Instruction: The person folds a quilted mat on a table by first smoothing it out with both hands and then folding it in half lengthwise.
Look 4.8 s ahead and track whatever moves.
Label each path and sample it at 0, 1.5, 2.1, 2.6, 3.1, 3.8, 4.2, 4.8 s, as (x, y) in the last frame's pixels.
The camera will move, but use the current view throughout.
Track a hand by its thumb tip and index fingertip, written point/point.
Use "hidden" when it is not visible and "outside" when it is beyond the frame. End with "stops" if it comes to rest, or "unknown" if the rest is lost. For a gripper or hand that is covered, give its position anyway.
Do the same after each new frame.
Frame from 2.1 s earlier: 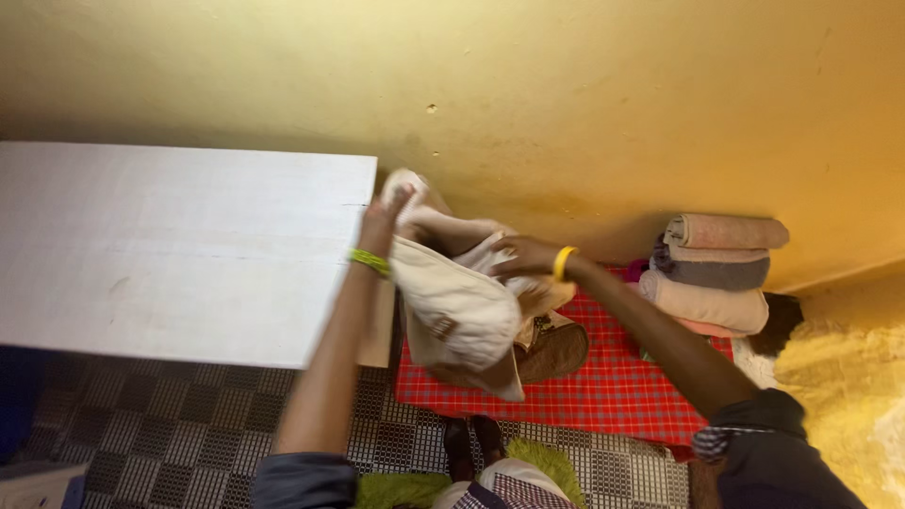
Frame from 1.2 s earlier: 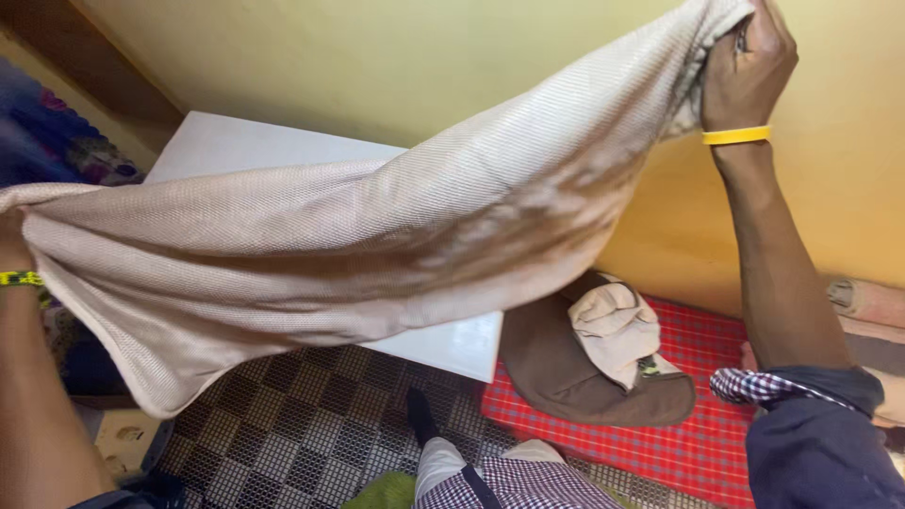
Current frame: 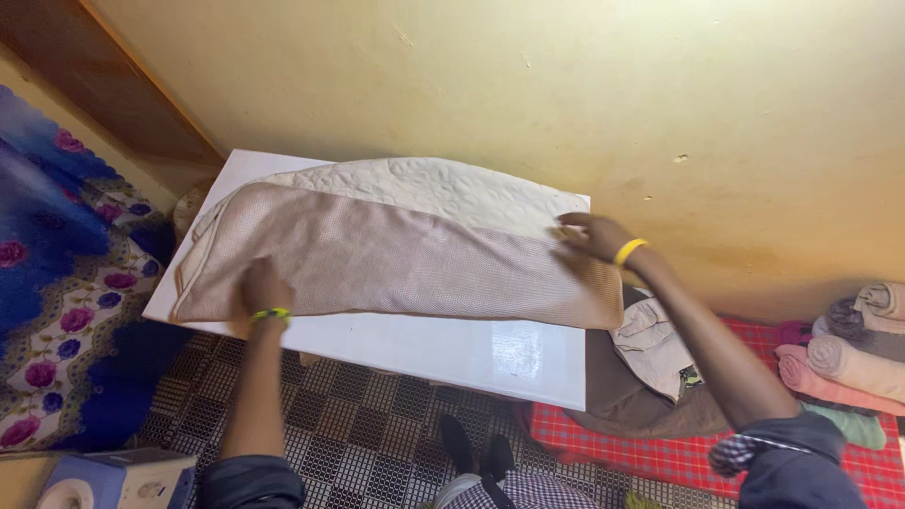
cream quilted mat: (396, 247) (393, 272) (360, 268) (381, 279) (367, 269) stops
left hand: (280, 281)/(271, 260) (304, 269)/(261, 265) (264, 230)/(234, 217) (299, 249)/(284, 237) (380, 261)/(362, 235) (382, 270)/(367, 251) (289, 269)/(261, 256) (254, 271)/(225, 258)
right hand: (564, 241)/(561, 219) (426, 259)/(434, 229) (420, 215)/(430, 196) (534, 188)/(537, 198) (451, 229)/(445, 212) (424, 266)/(425, 246) (484, 248)/(503, 223) (525, 221)/(548, 203)

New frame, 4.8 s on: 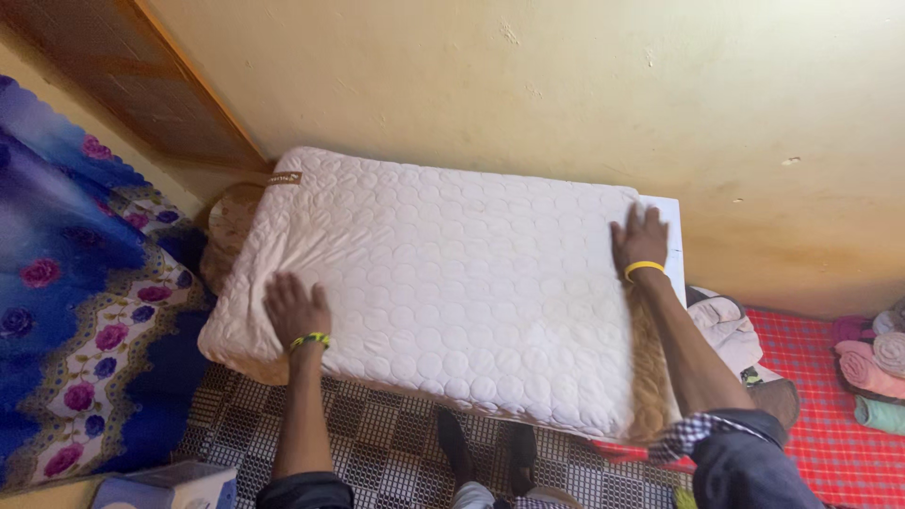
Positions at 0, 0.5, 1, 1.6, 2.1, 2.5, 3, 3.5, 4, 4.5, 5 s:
left hand: (326, 280)/(293, 267) (402, 260)/(383, 237) (379, 260)/(353, 243) (255, 298)/(212, 307) (352, 314)/(322, 296) (345, 323)/(313, 306) (347, 245)/(318, 221) (341, 191)/(316, 168) (415, 264)/(397, 237) (467, 308)/(441, 285) (381, 315)/(339, 309)
right hand: (609, 223)/(634, 203) (518, 249)/(527, 225) (461, 263)/(463, 237) (527, 257)/(544, 230) (594, 294)/(605, 265) (553, 290)/(570, 259) (519, 230)/(535, 199) (517, 192)/(532, 180) (444, 276)/(448, 248) (534, 311)/(538, 287) (595, 318)/(621, 291)

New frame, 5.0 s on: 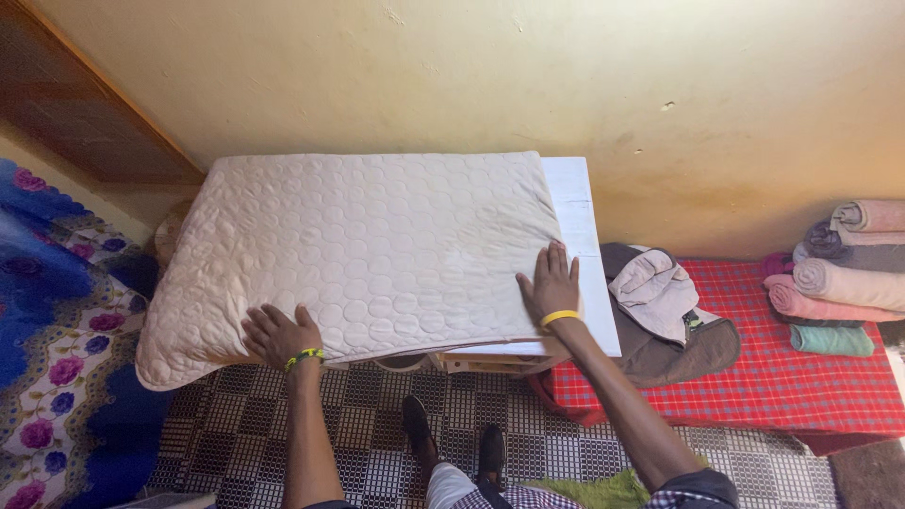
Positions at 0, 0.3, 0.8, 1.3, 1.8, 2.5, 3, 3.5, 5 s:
cream quilted mat: (368, 249) (368, 249) (368, 249) (368, 249) (368, 249) (368, 249) (357, 253) (354, 239) (397, 253)
left hand: (308, 301)/(266, 301) (426, 297)/(405, 271) (381, 292)/(356, 274) (195, 313)/(167, 303) (298, 297)/(282, 272) (343, 281)/(323, 258) (376, 294)/(346, 264) (518, 337)/(512, 314) (602, 307)/(590, 306)
right hand: (513, 276)/(535, 249) (485, 288)/(494, 257) (407, 294)/(409, 266) (417, 281)/(424, 257) (364, 298)/(375, 269) (480, 262)/(492, 237) (545, 227)/(559, 226) (556, 216)/(549, 227) (580, 203)/(580, 206)

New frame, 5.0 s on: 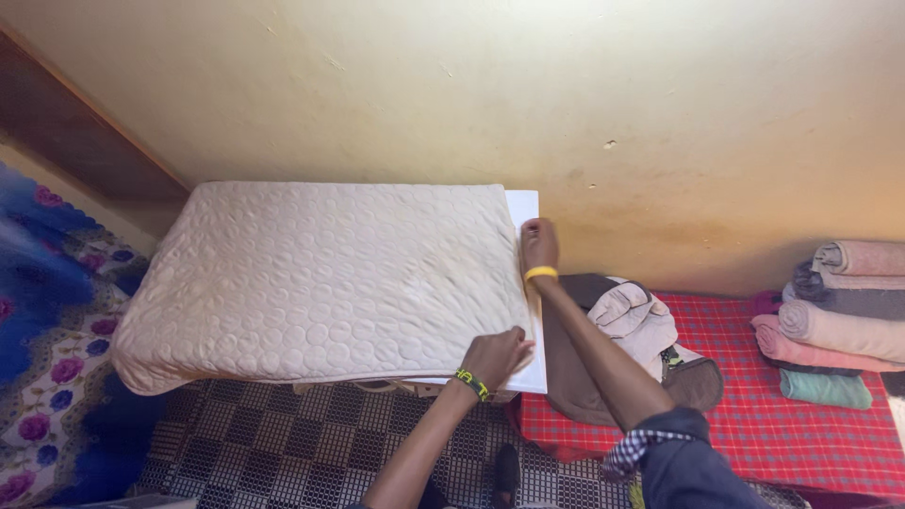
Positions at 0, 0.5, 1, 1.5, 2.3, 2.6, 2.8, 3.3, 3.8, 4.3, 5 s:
cream quilted mat: (337, 276) (343, 275) (343, 275) (343, 275) (318, 275) (303, 264) stops
left hand: (521, 335)/(512, 334) (373, 300)/(345, 283) (369, 300)/(349, 282) (178, 334)/(145, 327) (213, 281)/(191, 261) (276, 266)/(259, 246) (289, 282)/(273, 260) (200, 316)/(196, 323) (169, 323)/(143, 310) (232, 314)/(213, 296) (248, 291)/(228, 273)
right hand: (519, 231)/(519, 233) (465, 286)/(477, 256) (394, 308)/(397, 280) (407, 293)/(420, 268) (419, 253)/(441, 227) (364, 269)/(364, 256) (311, 292)/(314, 270) (285, 307)/(294, 281) (416, 282)/(433, 263) (343, 305)/(351, 277) (412, 271)/(425, 243)

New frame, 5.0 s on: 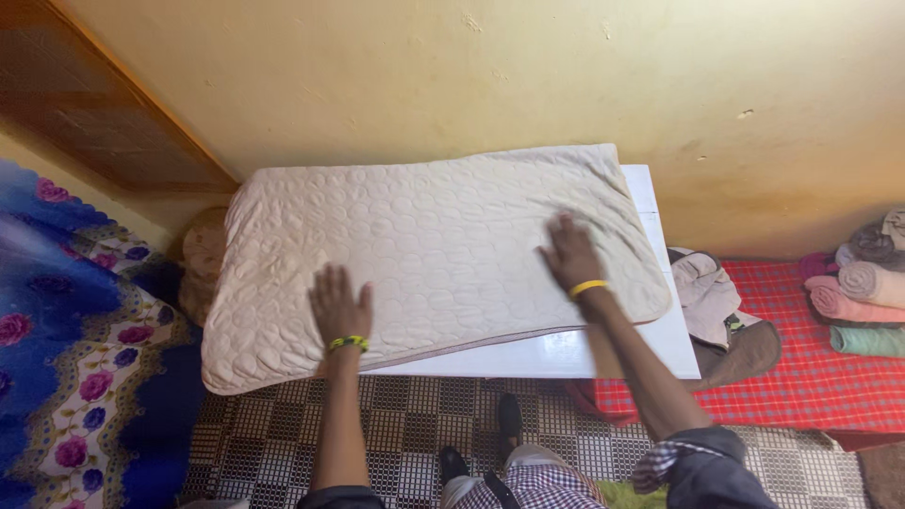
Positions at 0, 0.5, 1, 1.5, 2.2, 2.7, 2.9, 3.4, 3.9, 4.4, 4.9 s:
cream quilted mat: (438, 252) (438, 252) (438, 252) (438, 252) (445, 259) (447, 256) (448, 253) (454, 252) (456, 251) (460, 245) (448, 250)
left hand: (368, 283)/(339, 264) (438, 271)/(419, 244) (260, 325)/(221, 329) (411, 250)/(392, 226) (246, 255)/(245, 275) (241, 263)/(239, 278) (240, 264)/(239, 277) (243, 277)/(235, 294) (241, 279)/(231, 296) (242, 289)/(230, 293) (316, 275)/(283, 274)
right hand: (540, 251)/(551, 222) (481, 257)/(480, 231) (511, 250)/(519, 222) (434, 249)/(433, 223) (475, 225)/(482, 200) (459, 226)/(466, 205) (459, 225)/(465, 205) (430, 220)/(435, 192) stops

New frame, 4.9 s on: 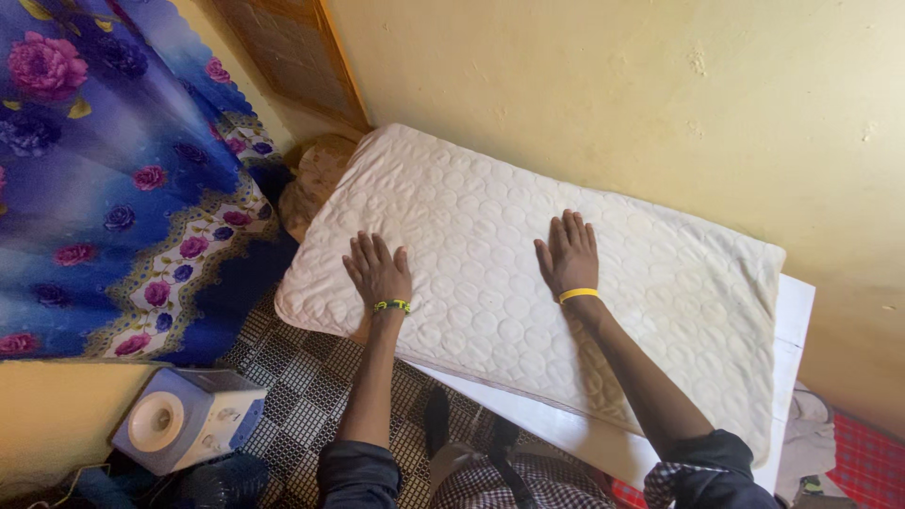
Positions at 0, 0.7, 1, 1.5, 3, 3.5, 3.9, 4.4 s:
left hand: (402, 248)/(373, 233) (401, 247)/(374, 234) (401, 246)/(374, 234) (426, 256)/(402, 241) (440, 304)/(403, 297) (423, 296)/(383, 292) (433, 285)/(399, 269) (463, 274)/(432, 255)
right hand: (539, 242)/(557, 217) (539, 239)/(557, 216) (541, 239)/(559, 214) (543, 239)/(559, 215) (585, 275)/(589, 246) (592, 253)/(603, 225) (587, 259)/(595, 228) (528, 267)/(525, 239)

